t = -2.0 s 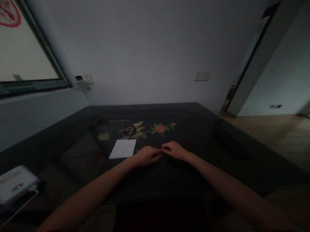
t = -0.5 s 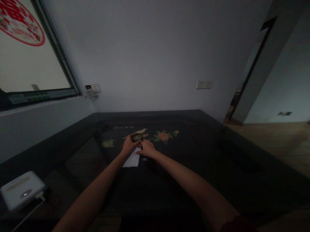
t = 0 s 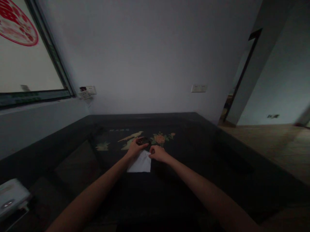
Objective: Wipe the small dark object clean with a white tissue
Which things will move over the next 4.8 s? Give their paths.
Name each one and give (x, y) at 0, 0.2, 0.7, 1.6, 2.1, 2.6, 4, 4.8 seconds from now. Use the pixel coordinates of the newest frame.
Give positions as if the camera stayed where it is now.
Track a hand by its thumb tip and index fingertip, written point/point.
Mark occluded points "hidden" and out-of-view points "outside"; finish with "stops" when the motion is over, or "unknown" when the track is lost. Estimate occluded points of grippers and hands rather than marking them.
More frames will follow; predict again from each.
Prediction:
small dark round glass dish: (143, 142) (150, 140) (149, 143) (158, 143) (157, 142) (159, 144) (162, 145) (159, 142)
white tissue: (141, 163) (155, 156) (168, 146) (164, 140) (166, 146) (167, 145) (169, 153) (169, 147)
left hand: (148, 144)/(143, 139) (154, 141)/(148, 137) (155, 146)/(146, 137) (156, 142)/(156, 139) (158, 145)/(155, 136) (161, 151)/(157, 136) (164, 155)/(159, 137) (161, 148)/(156, 136)
right hand: (150, 156)/(150, 153) (160, 149)/(159, 147) (173, 138)/(174, 135) (165, 142)/(163, 141) (162, 142)/(165, 142) (161, 143)/(159, 147) (158, 149)/(158, 149) (163, 143)/(169, 135)

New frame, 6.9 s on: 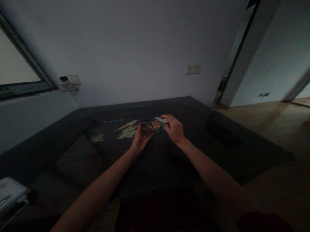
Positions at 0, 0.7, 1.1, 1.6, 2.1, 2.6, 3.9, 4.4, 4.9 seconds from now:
white tissue: (161, 121) (154, 130) (150, 131) (151, 133) (150, 138) (151, 138) (152, 134) (152, 138) (151, 137)
right hand: (167, 123)/(161, 117) (153, 148)/(149, 134) (157, 135)/(145, 133) (152, 136)/(148, 134) (151, 138)/(145, 133) (153, 137)/(147, 134) (153, 138)/(145, 137) (154, 137)/(148, 138) (153, 142)/(146, 139)

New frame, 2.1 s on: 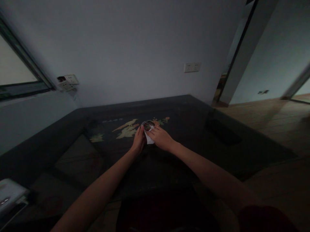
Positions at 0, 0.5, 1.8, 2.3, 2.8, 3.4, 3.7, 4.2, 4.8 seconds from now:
right hand: (151, 137)/(144, 132) (152, 136)/(147, 133) (152, 137)/(145, 136) (154, 136)/(147, 137) (152, 141)/(145, 138) (154, 139)/(148, 139) (152, 140)/(142, 137) (153, 138)/(148, 140) (152, 137)/(148, 133)

